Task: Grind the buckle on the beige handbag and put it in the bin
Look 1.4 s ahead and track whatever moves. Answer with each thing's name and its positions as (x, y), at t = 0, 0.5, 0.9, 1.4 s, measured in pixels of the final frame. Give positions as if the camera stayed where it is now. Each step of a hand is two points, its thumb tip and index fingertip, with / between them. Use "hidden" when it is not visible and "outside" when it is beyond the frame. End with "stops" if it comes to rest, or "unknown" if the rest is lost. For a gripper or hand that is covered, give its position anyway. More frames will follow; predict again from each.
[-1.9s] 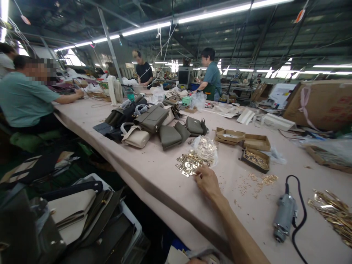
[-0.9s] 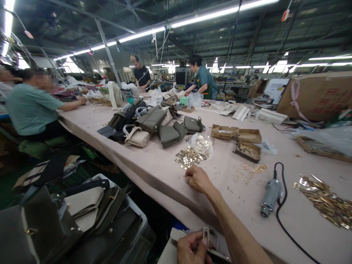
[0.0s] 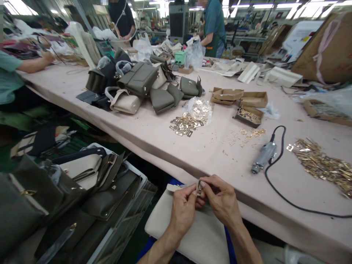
small gold buckle plate: (199, 188) (198, 187) (200, 196) (205, 195)
left hand: (200, 190)/(207, 188) (201, 191)/(206, 188) (200, 195)/(205, 190) (202, 202)/(208, 194)
right hand: (202, 183)/(199, 182) (201, 183)/(198, 182) (203, 194)/(196, 187) (207, 197)/(201, 193)

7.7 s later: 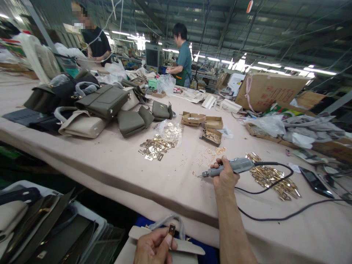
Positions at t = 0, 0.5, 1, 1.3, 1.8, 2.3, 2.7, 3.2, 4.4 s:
gray corded rotary tool: (231, 168) (245, 204) (221, 225) (215, 229) (204, 230) (215, 230) (220, 233) (215, 231) (267, 226)
small gold buckle plate: hidden (171, 226) (171, 229) (170, 231) (170, 237) (172, 231) (172, 236) (172, 237) (174, 232)
right hand: (223, 155)/(224, 162) (227, 187)/(227, 193) (196, 209)/(198, 217) (187, 214)/(189, 220) (172, 229)/(181, 243) (185, 223)/(189, 239) (190, 217)/(193, 222) (185, 222)/(190, 234) (243, 208)/(243, 213)

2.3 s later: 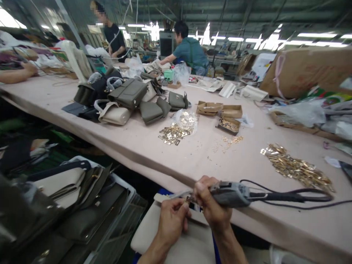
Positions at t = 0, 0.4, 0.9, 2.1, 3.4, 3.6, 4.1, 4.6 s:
beige handbag: (176, 235) (177, 242) (178, 244) (182, 237) (181, 212) stops
gray corded rotary tool: (225, 195) (230, 198) (226, 196) (277, 198) (244, 154) (244, 155) (248, 156) (248, 156)
left hand: (190, 204)/(191, 215) (191, 204)/(192, 214) (191, 204)/(193, 215) (193, 203)/(193, 206) (192, 199)/(192, 201) stops
right hand: (200, 188)/(203, 200) (204, 185)/(206, 189) (200, 187)/(204, 196) (255, 182)/(254, 187) (239, 144)/(239, 149) (240, 144)/(239, 149) (241, 147)/(243, 151) (242, 147)/(244, 151)

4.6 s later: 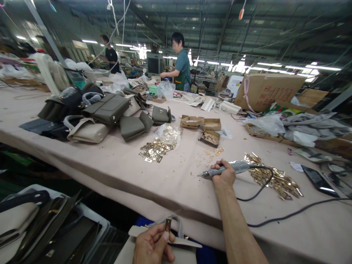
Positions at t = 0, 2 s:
beige handbag: (159, 249) outside
gray corded rotary tool: (228, 169) (199, 235)
right hand: (221, 159)/(224, 164) (173, 218)/(174, 224)

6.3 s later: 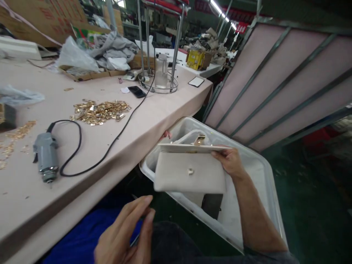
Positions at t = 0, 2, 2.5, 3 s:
beige handbag: (190, 170) (195, 178) (195, 180) (198, 177)
right hand: (210, 153)/(208, 151) (199, 187)/(202, 173) (192, 191)/(196, 183) (200, 176)/(203, 177)

